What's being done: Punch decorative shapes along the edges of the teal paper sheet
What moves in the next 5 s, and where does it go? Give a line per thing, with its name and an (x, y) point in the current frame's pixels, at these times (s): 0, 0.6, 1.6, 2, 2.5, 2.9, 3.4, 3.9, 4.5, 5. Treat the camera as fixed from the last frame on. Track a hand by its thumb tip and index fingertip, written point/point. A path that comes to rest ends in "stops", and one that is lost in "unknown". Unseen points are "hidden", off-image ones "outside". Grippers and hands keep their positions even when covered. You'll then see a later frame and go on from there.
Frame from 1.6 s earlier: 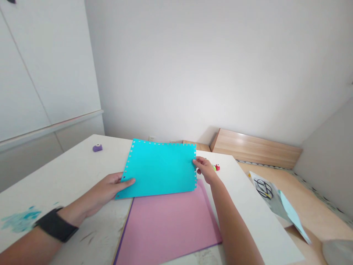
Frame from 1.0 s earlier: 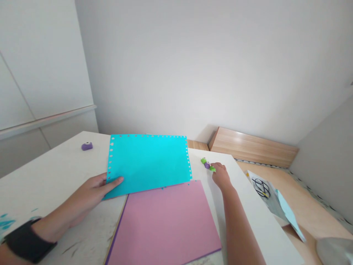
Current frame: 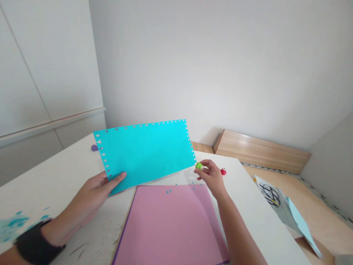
teal paper sheet: (147, 153) (146, 152) (145, 149) (145, 149) (148, 152) (152, 155) (149, 152) (148, 149) (179, 156) (153, 170)
green craft punch: (199, 166) (197, 167) (199, 167) (199, 166) (198, 167) (195, 169) (191, 171) (187, 177) (178, 183) (174, 185)
left hand: (127, 172)/(129, 166) (125, 172)/(128, 165) (125, 172)/(126, 166) (125, 172)/(126, 167) (127, 174)/(127, 172) (126, 174)/(126, 173) (119, 176)/(122, 166) unknown
right hand: (198, 169)/(201, 165) (195, 169)/(201, 167) (196, 167)/(201, 167) (195, 167)/(201, 166) (195, 167)/(200, 166) (192, 169)/(197, 167) (194, 171)/(192, 168) (188, 176)/(186, 172) (176, 187)/(175, 177) (172, 189)/(172, 181)

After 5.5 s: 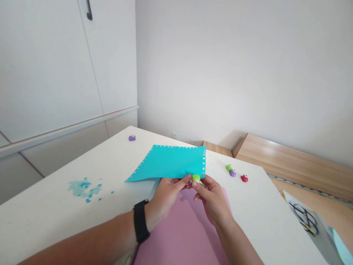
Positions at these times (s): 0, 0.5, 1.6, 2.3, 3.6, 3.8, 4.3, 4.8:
teal paper sheet: (171, 163) (170, 165) (162, 161) (160, 161) (165, 162) stops
green craft punch: (196, 178) (197, 179) (204, 173) (199, 170) (199, 170) hidden hidden hidden
red craft punch: (244, 178) (244, 178) (244, 178) (244, 178) (191, 180) stops
left hand: (192, 176)/(195, 173) (193, 177)/(193, 185) (183, 169)/(183, 169) (184, 171)/(183, 172) (185, 172)/(185, 171) (186, 172)/(185, 174) (185, 173)/(182, 177) (186, 171)/(184, 167)
right hand: (194, 184)/(192, 177) (195, 181)/(194, 178) (206, 172)/(205, 172) (247, 179)/(248, 174) (189, 184)/(194, 182) stops

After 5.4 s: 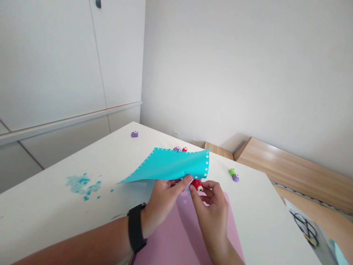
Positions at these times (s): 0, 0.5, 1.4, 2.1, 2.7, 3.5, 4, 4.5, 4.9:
left hand: (192, 177)/(189, 174) (192, 177)/(190, 175) (193, 177)/(193, 174) (188, 171)/(188, 182) (191, 177)/(188, 186) (192, 177)/(189, 187) (192, 177)/(186, 189) (192, 178)/(187, 187) (188, 172)/(181, 186)
right hand: (193, 188)/(201, 186) (194, 187)/(202, 186) (203, 185)/(205, 175) (206, 181)/(203, 178) (199, 187)/(198, 178) (197, 187)/(196, 180) (198, 185)/(196, 179) (198, 183)/(196, 181) (199, 185)/(201, 175)

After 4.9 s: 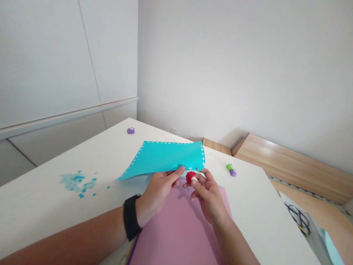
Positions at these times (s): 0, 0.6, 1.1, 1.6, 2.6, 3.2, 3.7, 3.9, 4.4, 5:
red craft punch: (191, 177) (208, 176) (208, 172) stops
purple craft punch: (233, 173) (233, 173) (234, 172) (240, 174) (209, 172) (207, 176) (204, 180) (198, 176) (195, 177) (195, 177)
left hand: (185, 168)/(178, 181) (184, 168)/(176, 183) (184, 168)/(176, 183) (186, 170)/(176, 185) (185, 170)/(186, 176) (183, 169)/(182, 174) (184, 170)/(183, 168) (183, 168)/(183, 166) stops
right hand: (196, 180)/(198, 170) (209, 171)/(209, 171) (233, 169)/(234, 168) (234, 171)/(236, 168) (210, 175)/(205, 172) (210, 177)/(205, 176) (205, 182)/(203, 176) (197, 181)/(201, 175) (193, 179)/(200, 179) (192, 180)/(200, 180)

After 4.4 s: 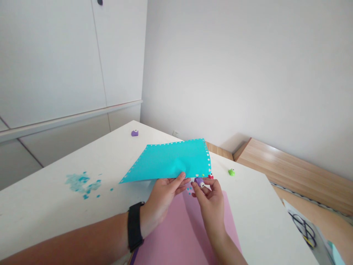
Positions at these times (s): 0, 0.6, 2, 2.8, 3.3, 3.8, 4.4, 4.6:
teal paper sheet: (172, 160) (171, 161) (175, 163) (176, 162) (178, 162) stops
left hand: (188, 174)/(188, 171) (189, 174)/(188, 170) (190, 178)/(188, 176) (191, 177)/(189, 178) (191, 178)/(187, 183) (190, 178)/(188, 184) (191, 178)/(185, 186) (190, 177)/(185, 186)
right hand: (196, 184)/(202, 183) (195, 185)/(203, 185) (192, 185)/(201, 186) (195, 186)/(201, 183) (197, 185)/(196, 177) stops

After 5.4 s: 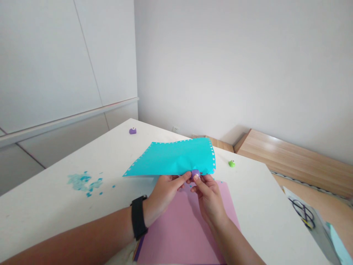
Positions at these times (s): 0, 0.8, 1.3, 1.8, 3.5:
teal paper sheet: (175, 158) (169, 156) (174, 159) (179, 166) (175, 162)
purple craft punch: (196, 174) (212, 169) hidden hidden hidden
left hand: (191, 173)/(188, 178) (185, 165)/(180, 181) (186, 167)/(184, 169) (192, 182)/(190, 179) (190, 173)/(186, 172)
right hand: (196, 176)/(194, 175) (213, 169)/(212, 166) unknown

